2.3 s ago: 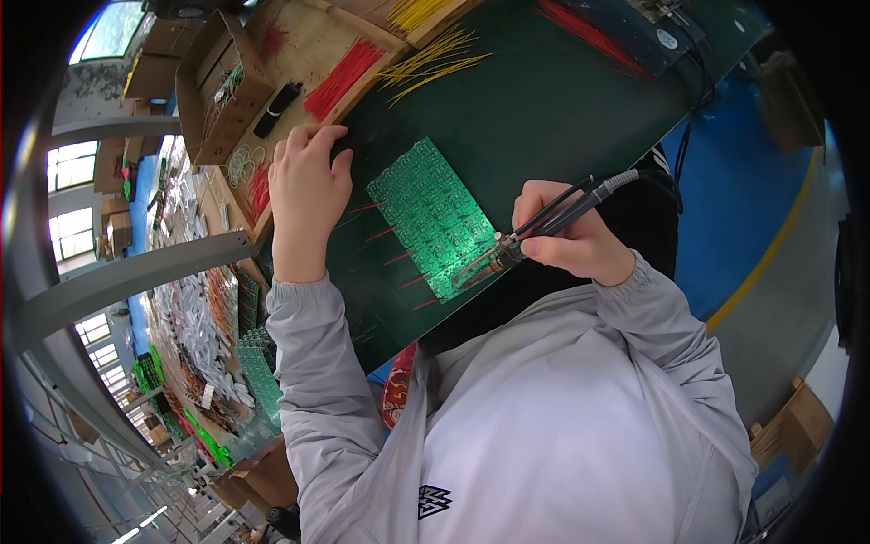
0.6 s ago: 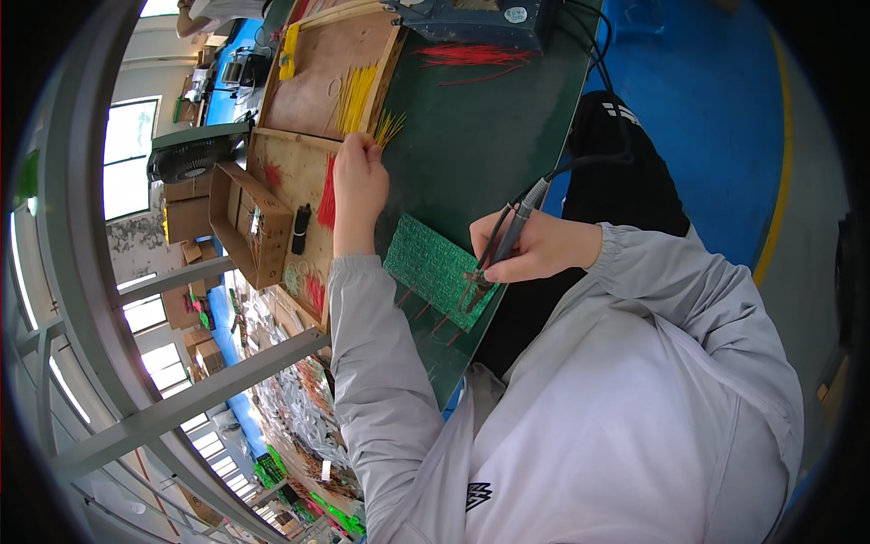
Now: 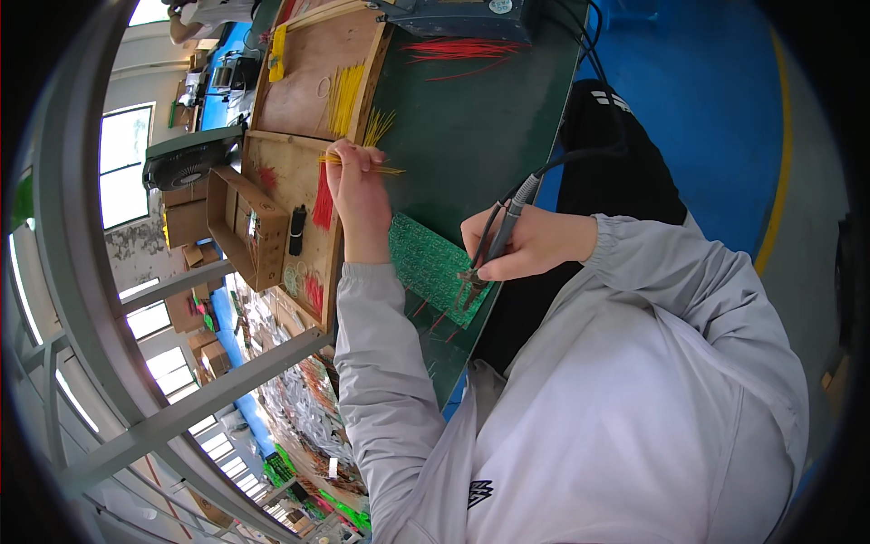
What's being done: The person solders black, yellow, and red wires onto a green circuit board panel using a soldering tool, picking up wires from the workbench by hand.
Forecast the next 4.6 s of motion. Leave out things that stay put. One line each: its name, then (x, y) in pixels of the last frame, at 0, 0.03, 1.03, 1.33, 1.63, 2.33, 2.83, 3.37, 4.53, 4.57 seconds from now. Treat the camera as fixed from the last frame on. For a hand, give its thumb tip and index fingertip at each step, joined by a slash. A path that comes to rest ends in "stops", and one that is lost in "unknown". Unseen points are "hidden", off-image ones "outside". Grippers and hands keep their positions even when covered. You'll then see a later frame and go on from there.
soldering iron with solder feed tube: (489, 258) (490, 259) (412, 213) (401, 205) (406, 215) (408, 209) (411, 216) (412, 217) (416, 201) (416, 201)
bunch of yellow wires: (362, 165) (362, 164) (380, 280) (375, 282) stops
left hand: (339, 144)/(352, 146) (343, 144)/(356, 146) (380, 267)/(380, 282) (378, 271)/(375, 284) (387, 272)/(381, 284) (384, 265)/(376, 282) stops
right hand: (487, 277)/(493, 265) (487, 277)/(492, 266) (405, 212)/(413, 200) (390, 203)/(401, 186) (393, 212)/(404, 187) (391, 208)/(399, 182) (401, 215)/(397, 193) (404, 219)/(401, 196) (403, 199)/(401, 183) (404, 198)/(402, 182)

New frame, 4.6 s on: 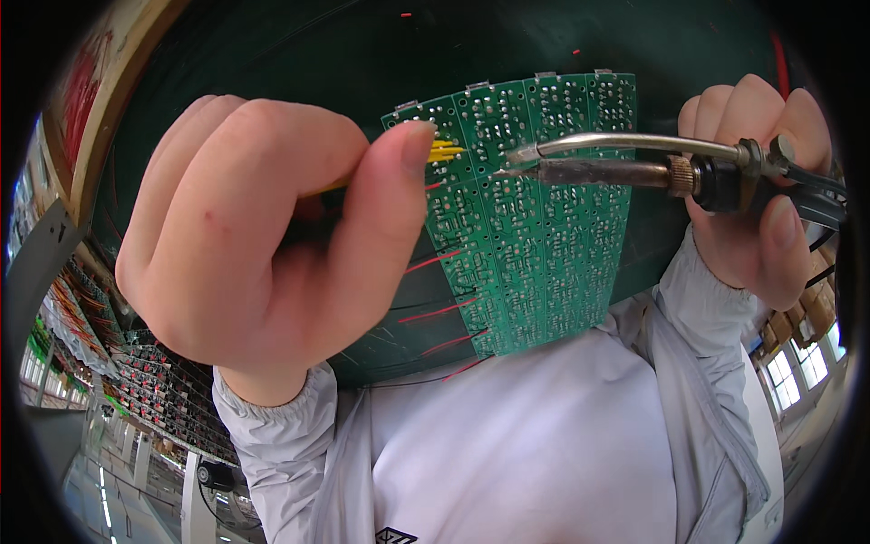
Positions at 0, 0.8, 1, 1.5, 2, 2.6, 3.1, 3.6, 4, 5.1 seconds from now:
soldering iron with solder feed tube: (720, 181) (721, 198) (712, 197) (717, 200) (715, 197) (714, 197) (689, 215) (684, 216) (701, 220) (688, 217)
bunch of yellow wires: (383, 167) (407, 231) (407, 240) (404, 245) (417, 258) (398, 255) (407, 202) (422, 217) (432, 217) (152, 227)
left hand: (400, 116)/(344, 152) (418, 220)/(368, 222) (407, 225)/(367, 232) (397, 233)/(374, 228) (420, 274)/(376, 246) (390, 262)/(358, 245) (400, 228)/(361, 205) (410, 231)/(377, 213) (420, 227)/(389, 210) (197, 256)/(168, 235)
right hand: (780, 243)/(774, 177) (777, 250)/(773, 195) (768, 256)/(761, 199) (763, 230)/(757, 182) (770, 259)/(755, 188) (767, 261)/(747, 188) (750, 271)/(740, 213) (737, 281)/(748, 211) (748, 284)/(762, 207) (748, 275)/(748, 210)

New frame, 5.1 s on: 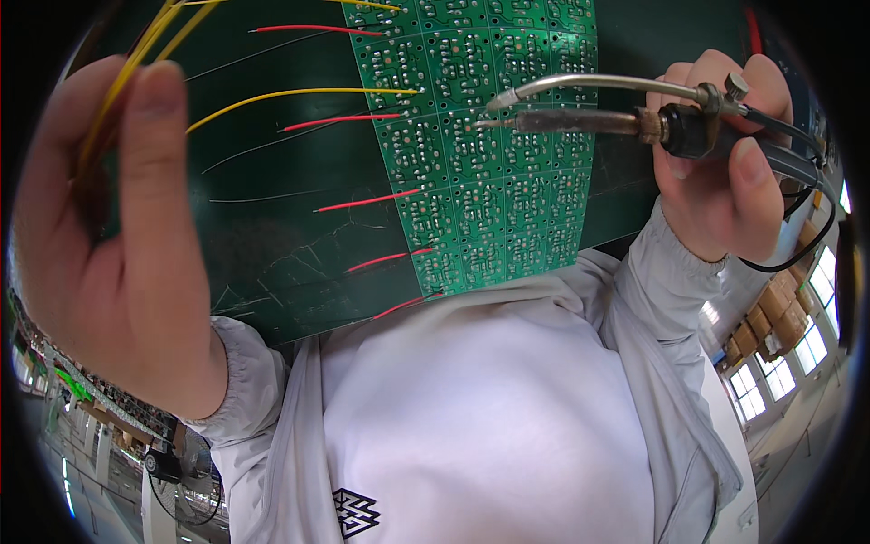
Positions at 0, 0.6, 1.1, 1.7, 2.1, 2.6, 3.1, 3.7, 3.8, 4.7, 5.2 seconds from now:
soldering iron with solder feed tube: (685, 131) (642, 182) (640, 181) (638, 179) (664, 178) (668, 169) (685, 259) (653, 262) (646, 257) (637, 257) (638, 260)
bunch of yellow wires: (139, 52) (352, 187) (348, 198) (355, 199) (359, 202) (362, 166) (395, 271) (398, 258) (398, 257) (405, 267) (408, 264)
left hand: (165, 93)/(146, 71) (342, 195)/(333, 185) (367, 203)/(360, 188) (359, 206)/(351, 199) (346, 206)/(335, 198) (349, 204)/(321, 175) (321, 241)/(308, 253) (366, 233)/(349, 263) (369, 229)/(351, 260) (371, 238)/(353, 269) (373, 232)/(354, 261)
right hand: (751, 180)/(739, 124) (692, 222)/(703, 158) (695, 243)/(706, 156) (695, 243)/(703, 157) (718, 245)/(722, 168) (730, 235)/(726, 160) (725, 293)/(727, 221) (693, 309)/(709, 235) (696, 312)/(712, 234) (683, 322)/(701, 238) (682, 320)/(703, 243)

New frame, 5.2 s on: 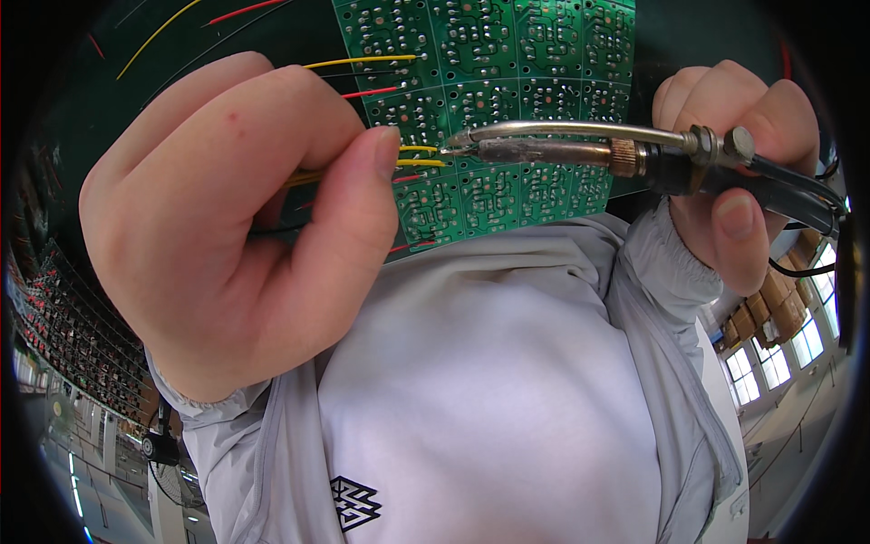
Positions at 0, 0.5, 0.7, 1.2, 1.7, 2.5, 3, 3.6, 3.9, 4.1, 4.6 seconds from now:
soldering iron with solder feed tube: (672, 166) (686, 171) (707, 172) (731, 182) (692, 222) (652, 223) (643, 226) (640, 223) (641, 219) (682, 215) hidden
bunch of yellow wires: (398, 158) (400, 160) (402, 159) (415, 167) (399, 268) (391, 232) (394, 230) (397, 227) (396, 224) (401, 225) (402, 215)
left hand: (356, 121)/(332, 154) (343, 128)/(324, 160) (344, 126)/(324, 159) (346, 132)/(316, 135) (354, 257)/(305, 285) (399, 200)/(355, 219) unknown
right hand: (724, 243)/(742, 146) (738, 248)/(757, 152) (750, 255)/(765, 169) (777, 255)/(786, 183) (738, 272)/(747, 218) (702, 281)/(720, 215) (691, 290)/(711, 219) (684, 283)/(704, 208) (689, 287)/(710, 208) (717, 283)/(727, 213) (759, 255)/(756, 195)

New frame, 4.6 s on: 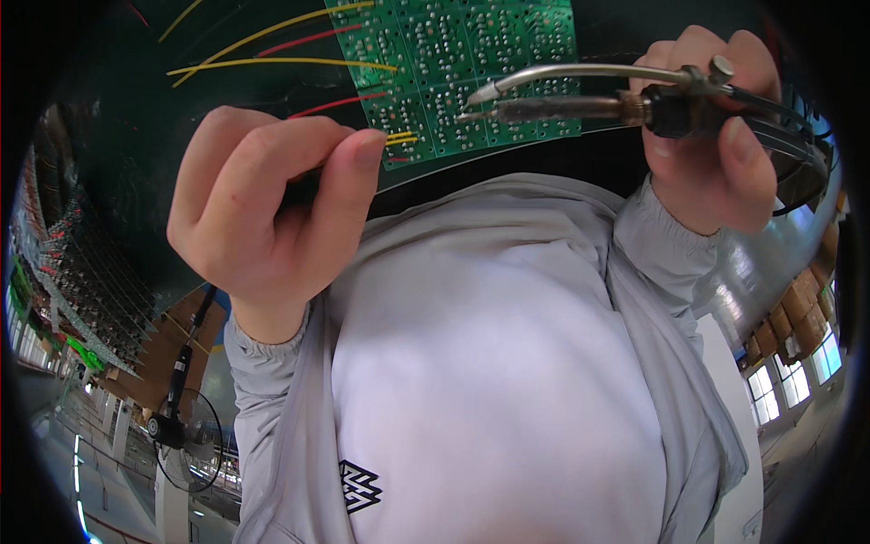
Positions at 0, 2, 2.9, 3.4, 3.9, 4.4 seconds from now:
soldering iron with solder feed tube: hidden (667, 100) (668, 115) (746, 147) hidden hidden
right hand: (748, 162)/(728, 101) (659, 133)/(645, 109) (660, 134)/(656, 123) (766, 158)/(751, 136) unknown

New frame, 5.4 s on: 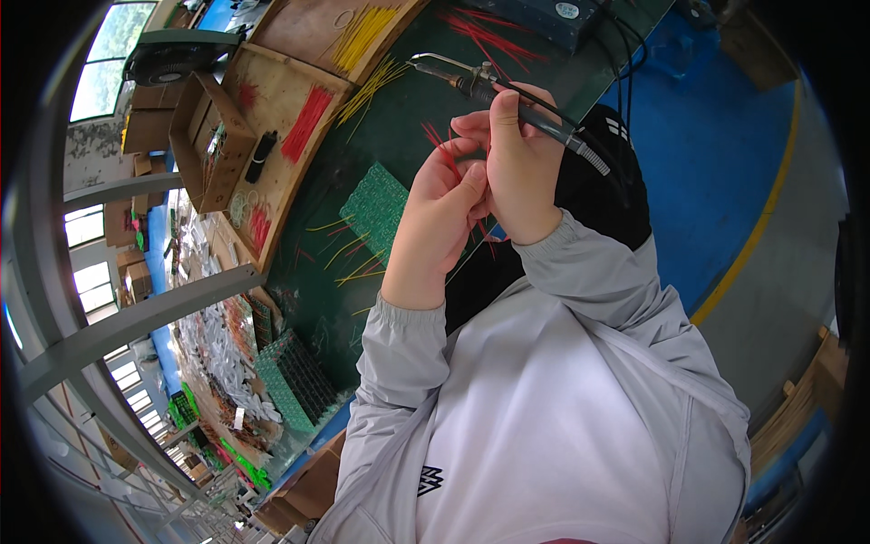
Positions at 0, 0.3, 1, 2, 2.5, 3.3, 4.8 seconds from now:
soldering iron with solder feed tube: (487, 92) (488, 87) (442, 130) (459, 126) (458, 124) (481, 100) (402, 91)
bunch of red wires: (459, 174) (413, 198) (410, 199) (461, 276) (450, 303) (338, 178) (348, 214)
left hand: (481, 158)/(481, 146) (425, 193)/(427, 188) (404, 199)/(426, 216) (442, 252)/(443, 234) (443, 308)/(431, 262) (337, 139)/(362, 170) (336, 210)/(336, 223)
right hand: (506, 90)/(497, 92) (530, 79)/(499, 84) (488, 111)/(458, 120) (499, 108)/(463, 120) (507, 106)/(465, 115) (525, 90)/(490, 97) (414, 68)/(395, 81)

